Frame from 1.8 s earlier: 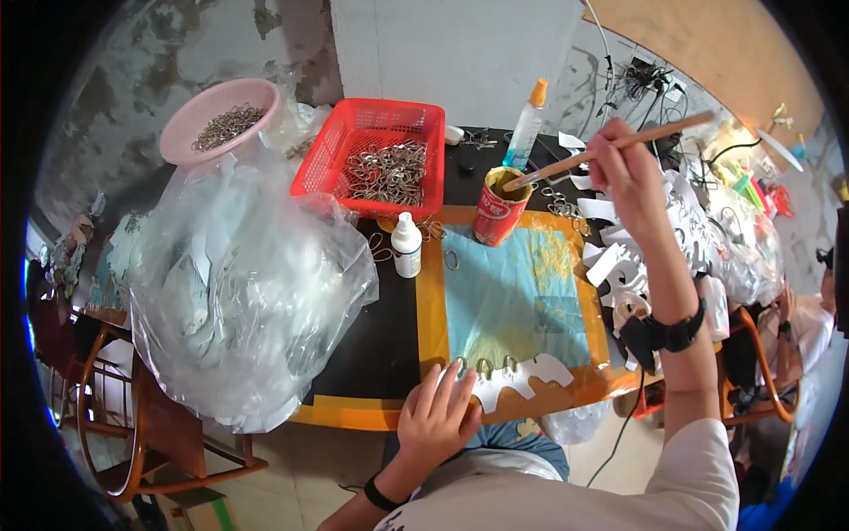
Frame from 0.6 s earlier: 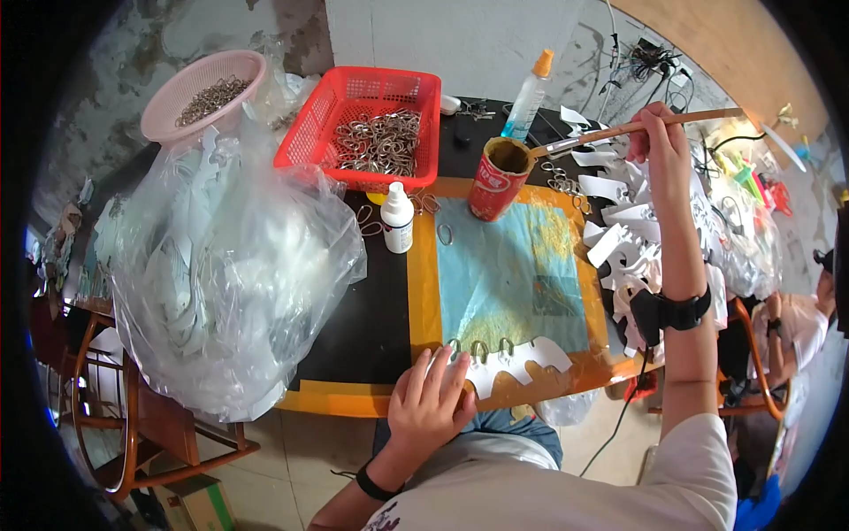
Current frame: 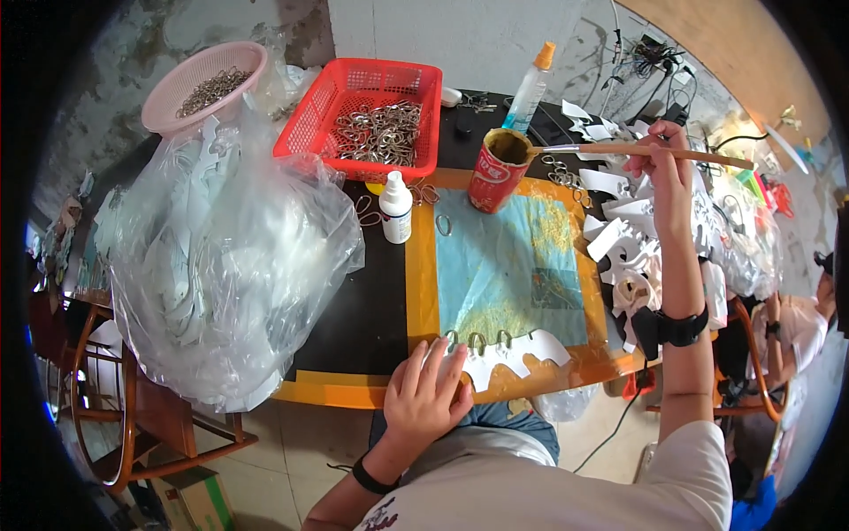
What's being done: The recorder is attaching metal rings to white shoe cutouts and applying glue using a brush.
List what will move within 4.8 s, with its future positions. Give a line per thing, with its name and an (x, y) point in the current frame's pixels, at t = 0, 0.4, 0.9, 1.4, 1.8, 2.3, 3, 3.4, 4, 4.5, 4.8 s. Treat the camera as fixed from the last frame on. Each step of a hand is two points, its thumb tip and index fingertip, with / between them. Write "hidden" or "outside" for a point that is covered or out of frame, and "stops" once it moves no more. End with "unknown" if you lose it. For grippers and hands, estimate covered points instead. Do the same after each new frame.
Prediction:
wooden glue brush: (641, 150) (671, 242) (635, 368) (617, 381) (616, 380) (619, 380) (627, 368) (623, 382) (625, 386) (620, 385) (621, 379)
left hand: (461, 383)/(463, 350) (461, 386)/(465, 353) (507, 384)/(523, 365) stops
right hand: (654, 144)/(650, 132) (657, 229)/(639, 207) (645, 362)/(637, 358) (611, 374)/(611, 370) (611, 375)/(612, 373) (611, 374)/(610, 373) (629, 357)/(623, 361) (619, 375)/(618, 373) (615, 381)/(614, 376) (610, 376)/(609, 375) (610, 372)/(608, 370)

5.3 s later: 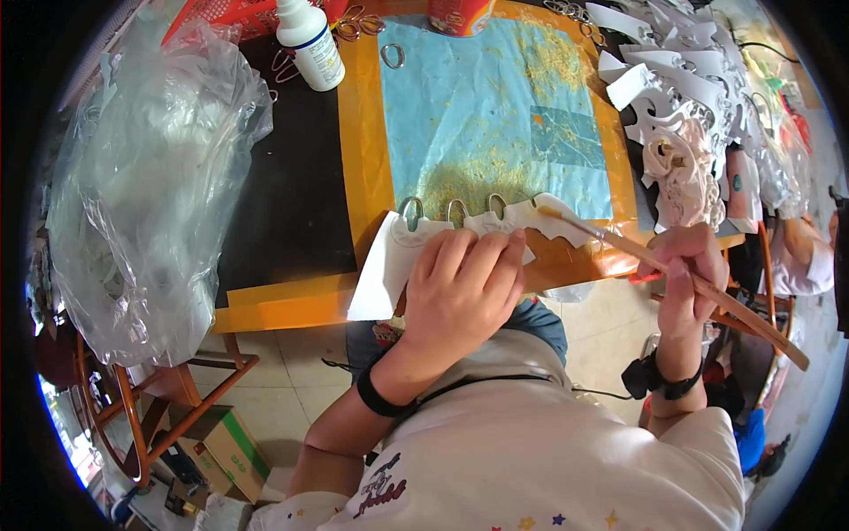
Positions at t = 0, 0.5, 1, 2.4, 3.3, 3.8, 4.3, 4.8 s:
wooden glue brush: (674, 271) (662, 270) (670, 263) (699, 240) (697, 262) (674, 280) (615, 313) (602, 314)
white shoe cutout: (471, 224) (473, 224) (473, 223) (508, 228) (522, 237) (455, 203) (436, 243) (435, 241)
left hand: (502, 261)/(520, 239) (503, 262)/(519, 239) (503, 260)/(520, 238) (505, 246)/(503, 209) (525, 228)/(505, 214) (443, 231)/(460, 207) (453, 254)/(458, 231) (455, 257)/(468, 222)
right hand: (665, 259)/(656, 259) (661, 264)/(651, 262) (669, 255)/(657, 252) (724, 250)/(713, 197) (713, 285)/(697, 249) (674, 279)/(671, 251) (580, 299)/(593, 277) (578, 299)/(585, 282)

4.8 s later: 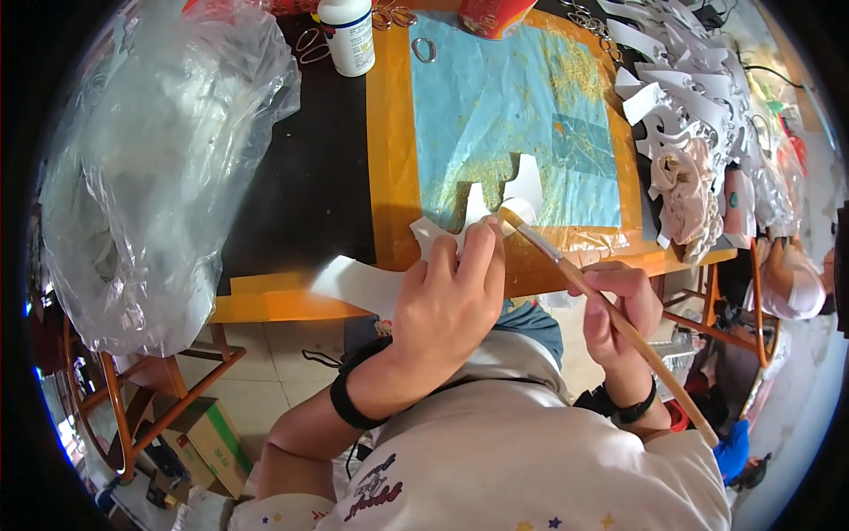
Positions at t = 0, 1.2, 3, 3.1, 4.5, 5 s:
wooden glue brush: (613, 316) (620, 301) (624, 323) (616, 317) (612, 233) (632, 221)
white shoe cutout: (451, 239) (453, 239) (455, 234) (457, 234) (525, 216) (513, 252)
left hand: (470, 256)/(486, 222) (464, 258)/(479, 227) (464, 259)/(477, 231) (465, 259)/(478, 230) (495, 223)/(485, 184) (494, 271)/(474, 177)
right hand: (592, 301)/(596, 285) (607, 296)/(606, 273) (603, 309)/(597, 298) (595, 305)/(589, 294) (615, 201)/(604, 181) (574, 224)/(559, 235)

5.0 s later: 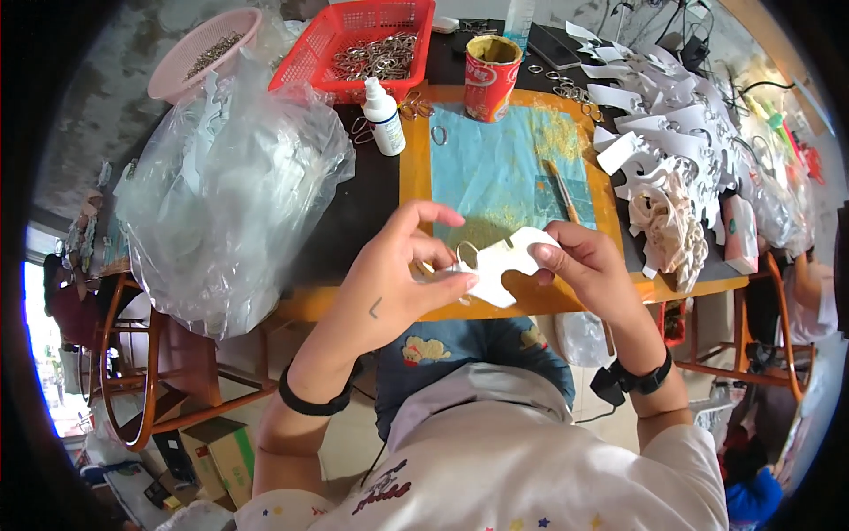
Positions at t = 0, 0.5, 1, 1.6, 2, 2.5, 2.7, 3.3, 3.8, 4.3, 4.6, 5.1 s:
white shoe cutout: (488, 272) (475, 289) (456, 299) (415, 288) (419, 283) (426, 292) (429, 309) (419, 328) (407, 349) (406, 348) (423, 409) (479, 298)
oval metal ring: hidden hidden hidden hidden hidden hidden (552, 78) (597, 208) (604, 223) (610, 235) stops
left hand: (470, 281)/(457, 220) (467, 296)/(454, 275) (438, 302)/(420, 293) (402, 295)/(388, 292) (406, 288)/(396, 287) (413, 293)/(410, 283) (416, 316)/(412, 299) outside/(473, 487) (448, 391)/(442, 382) (438, 348)/(440, 363) (442, 445)/(448, 436) (467, 310)/(453, 294)
right hand: (533, 250)/(532, 265) (530, 279)/(536, 281) (563, 226)/(569, 232) (584, 104)/(588, 105) (577, 98)/(576, 92) (556, 92)/(552, 81) (563, 94)/(556, 86) (598, 206)/(596, 195) (610, 224)/(609, 215) (611, 235)/(610, 225) stops

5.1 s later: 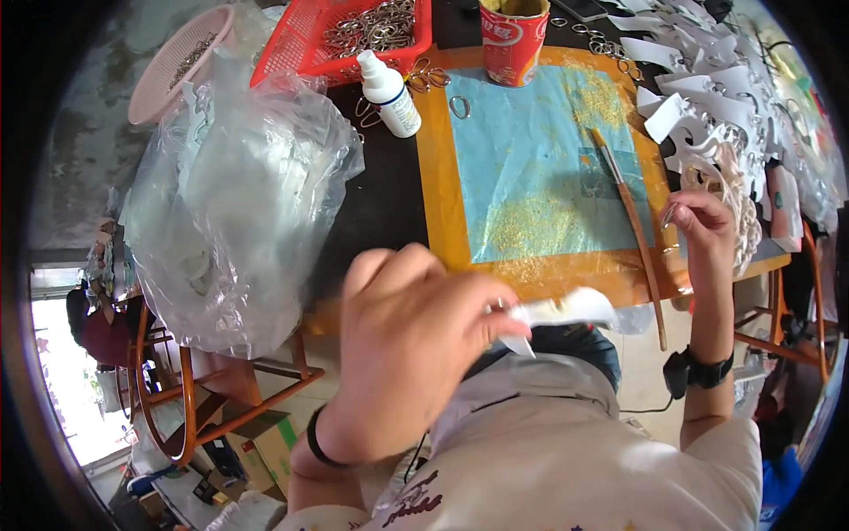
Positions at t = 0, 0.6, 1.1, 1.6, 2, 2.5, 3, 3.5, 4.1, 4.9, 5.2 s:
white shoe cutout: (525, 319) (520, 310) (541, 322) (420, 251) (397, 278) (509, 345) (515, 335) (511, 331) (520, 329) (517, 320) (524, 334)
oval metal ring: (667, 215) (536, 295) (535, 295) (550, 313) (528, 317) (540, 300) (539, 282) (542, 283) (545, 284) (539, 280) (548, 288)
left hand: (511, 333)/(494, 316) (509, 310)/(495, 296) (531, 313)/(494, 300) (537, 331)/(510, 337) (525, 328)/(503, 320) (529, 315)/(517, 304) (530, 302)/(528, 292) (546, 281)/(530, 293) (534, 275)/(533, 292) (527, 273)/(511, 280) (535, 274)/(524, 288)
right hand: (668, 213)/(666, 203) (545, 284)/(542, 276) (546, 290)/(545, 279) (559, 279)/(522, 276) (551, 304)/(533, 272) (550, 314)/(552, 257) (549, 310)/(545, 291) (551, 292)/(561, 286) (557, 319)/(566, 314) (550, 297)/(553, 292) (561, 311)/(568, 310)

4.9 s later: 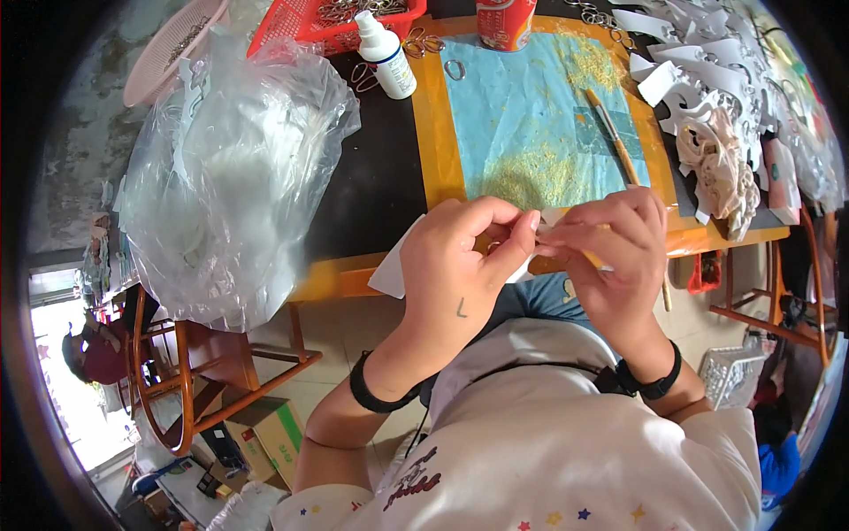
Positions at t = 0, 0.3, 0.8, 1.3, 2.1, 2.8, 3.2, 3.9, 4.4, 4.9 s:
white shoe cutout: (521, 269) (529, 282) (401, 261) (539, 259) (536, 261) (533, 264) (542, 261) (553, 246) stops
oval metal ring: (543, 228) (553, 235) (549, 226) (552, 225) (552, 224) (552, 211) (549, 208) (542, 195) (533, 191) (530, 187)
left hand: (531, 221)/(515, 230) (539, 220)/(528, 237) (538, 223)/(518, 228) (531, 209)/(517, 210) (544, 208)/(531, 224) (555, 223)/(523, 174) (550, 228)/(519, 171) (541, 217)/(539, 193) (529, 202)/(534, 190) (532, 198)/(535, 191)
right hand: (554, 248)/(557, 240) (566, 259)/(574, 255) (545, 255)/(574, 227) (560, 261)/(569, 260) (563, 273)/(593, 295) (566, 262)/(585, 244) (555, 233)/(577, 202) (562, 198)/(569, 192) (553, 192)/(562, 182) (551, 181)/(556, 172)

